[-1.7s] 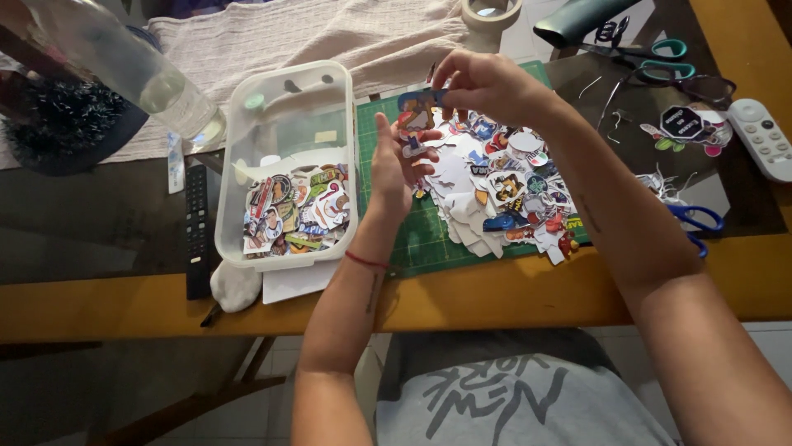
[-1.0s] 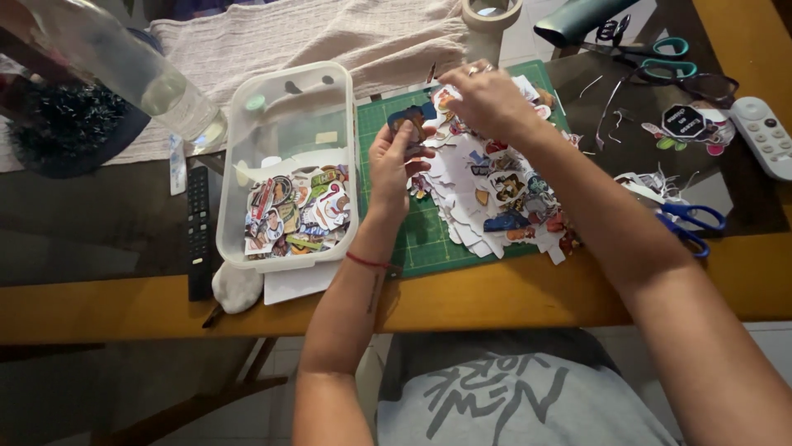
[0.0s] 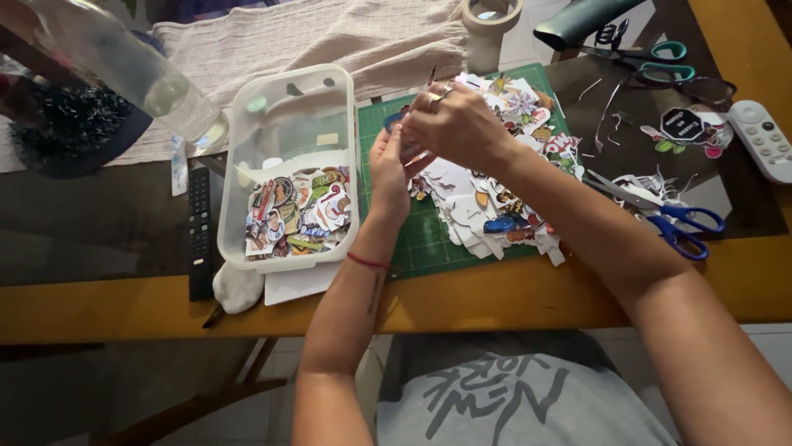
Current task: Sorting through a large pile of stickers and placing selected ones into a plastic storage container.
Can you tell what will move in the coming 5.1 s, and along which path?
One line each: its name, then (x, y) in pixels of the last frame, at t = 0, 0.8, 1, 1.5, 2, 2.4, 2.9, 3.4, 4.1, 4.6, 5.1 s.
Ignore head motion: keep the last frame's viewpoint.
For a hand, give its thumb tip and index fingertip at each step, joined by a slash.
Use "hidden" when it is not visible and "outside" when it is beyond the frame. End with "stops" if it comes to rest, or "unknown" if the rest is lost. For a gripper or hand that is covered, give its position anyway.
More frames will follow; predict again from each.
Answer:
left hand: (399, 128)/(416, 125) (395, 129)/(401, 119) (395, 128)/(401, 117) (391, 127)/(398, 117) (409, 130)/(420, 126) (401, 133)/(418, 124) stops
right hand: (402, 127)/(415, 125) (449, 145)/(444, 133) (433, 180)/(438, 155) (439, 156)/(440, 151) (406, 122)/(420, 112) (413, 130)/(412, 120) (440, 153)/(434, 122) (459, 184)/(450, 154) (464, 169)/(459, 154) (463, 172)/(457, 158) (456, 169)/(457, 161)

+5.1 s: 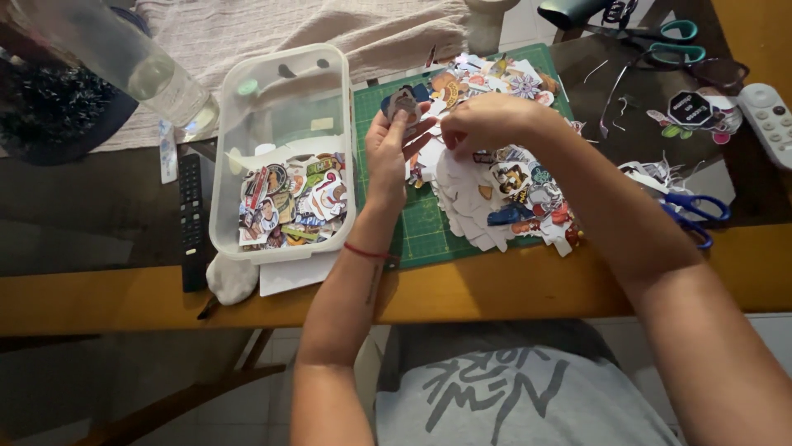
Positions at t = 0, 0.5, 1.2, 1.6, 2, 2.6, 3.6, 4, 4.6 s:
stack of colorful stickers: (403, 103) (401, 103) (403, 105) (395, 103) (387, 102) (387, 102) (398, 104) (394, 102) (403, 107)
left hand: (403, 113)/(415, 104) (401, 113)/(413, 103) (401, 113)/(413, 103) (407, 116)/(410, 102) (392, 112)/(399, 100) (391, 111)/(398, 99) (403, 115)/(410, 105) (391, 114)/(403, 100) (411, 120)/(413, 106)
right hand: (456, 157)/(457, 148) (445, 126)/(445, 127) (437, 83)/(435, 84) (420, 102)/(419, 89) (432, 142)/(437, 98) (428, 113)/(443, 121) (419, 76)/(416, 75) (408, 108)/(400, 106) (482, 80)/(476, 63)

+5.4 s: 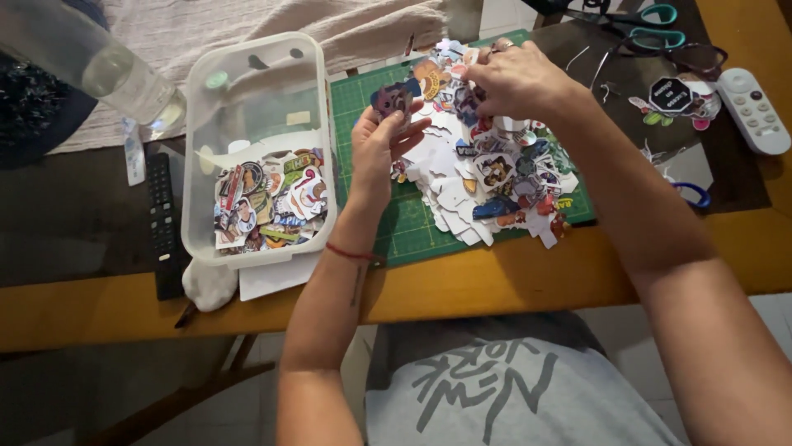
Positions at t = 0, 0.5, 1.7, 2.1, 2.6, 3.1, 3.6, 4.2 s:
right hand: (476, 113)/(462, 80) (461, 82)/(459, 78) (447, 66)/(452, 74) (439, 93)/(435, 101) (423, 105)/(421, 83) (457, 89)/(456, 66) (458, 61)/(468, 62) (460, 109)/(460, 91)

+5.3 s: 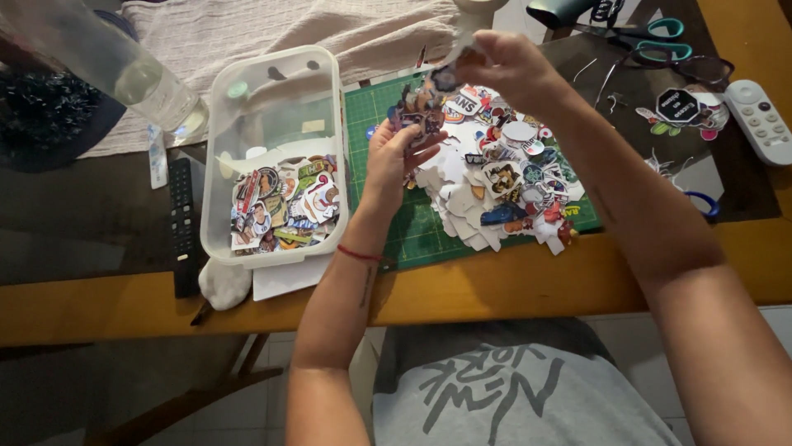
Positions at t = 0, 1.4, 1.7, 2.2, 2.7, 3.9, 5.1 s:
stack of colorful stickers: (417, 111) (413, 113) (412, 111) (405, 107) (285, 178) (301, 211) (305, 205)
left hand: (418, 126)/(421, 118) (416, 121)/(419, 114) (416, 119)/(419, 116) (407, 118)/(410, 104) (284, 189)/(282, 182) (303, 218)/(303, 190) (469, 142)/(477, 126)
right hand: (459, 75)/(460, 73) (435, 79)/(439, 82) (420, 115)/(434, 100) (438, 88)/(430, 87) (426, 104)/(428, 96) (419, 117)/(421, 107) (517, 14)/(511, 19)

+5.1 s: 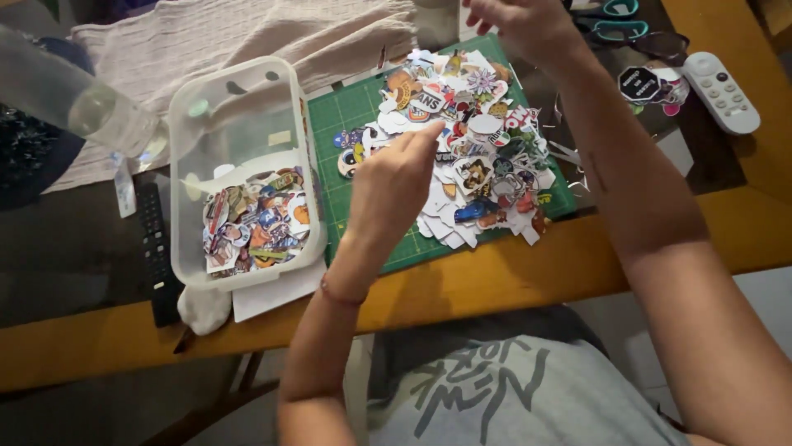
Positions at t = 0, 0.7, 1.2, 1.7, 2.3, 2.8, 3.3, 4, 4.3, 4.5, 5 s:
large pile of stickers: (460, 146) (455, 145) (459, 146) (448, 147) stops
left hand: (433, 142)/(440, 125) (471, 208)/(467, 150) (457, 208)/(463, 156) (437, 166)/(436, 144) (433, 206)/(444, 155) (434, 168)/(433, 138) (428, 170)/(418, 150) (377, 141)/(384, 121) (402, 153)/(391, 139) (402, 149)/(391, 150) (356, 120)/(361, 112)
right hand: (471, 6)/(466, 11) (488, 32)/(492, 33) (554, 135)/(545, 124) (483, 218)/(459, 171) (528, 230)/(521, 195) (489, 215)/(465, 175) (440, 128)/(438, 107) (439, 105)/(439, 103) (414, 126)/(400, 113) (400, 85)/(386, 88) (384, 132)/(393, 109)

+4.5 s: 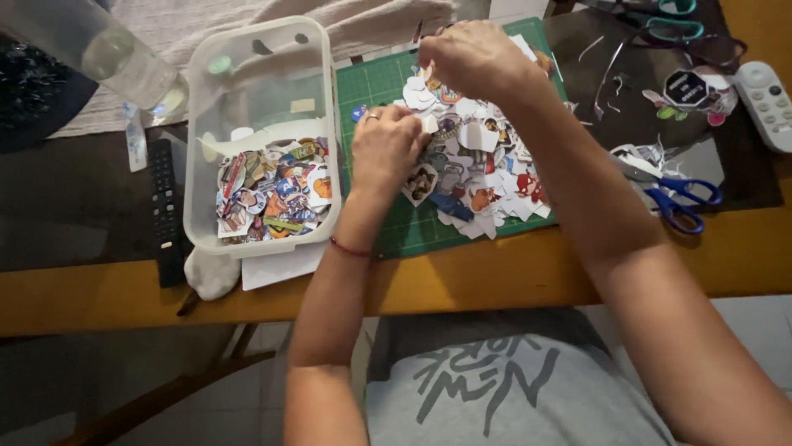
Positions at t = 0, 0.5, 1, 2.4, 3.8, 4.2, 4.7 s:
small sticker stack with green stickers: hidden (399, 96) (391, 95) (401, 86) (389, 87) (376, 83) (383, 88)
left hand: (431, 134)/(419, 134) (390, 97)/(396, 90) (383, 96)/(384, 75) (395, 97)/(389, 69) (388, 91)/(389, 80) (376, 96)/(373, 79) (383, 90)/(382, 79)
right hand: (437, 66)/(422, 68) (414, 114)/(425, 91) (418, 73)/(439, 90) (416, 43)/(413, 42) (389, 61)/(399, 64) (410, 76)/(398, 65) (409, 106)/(395, 92)

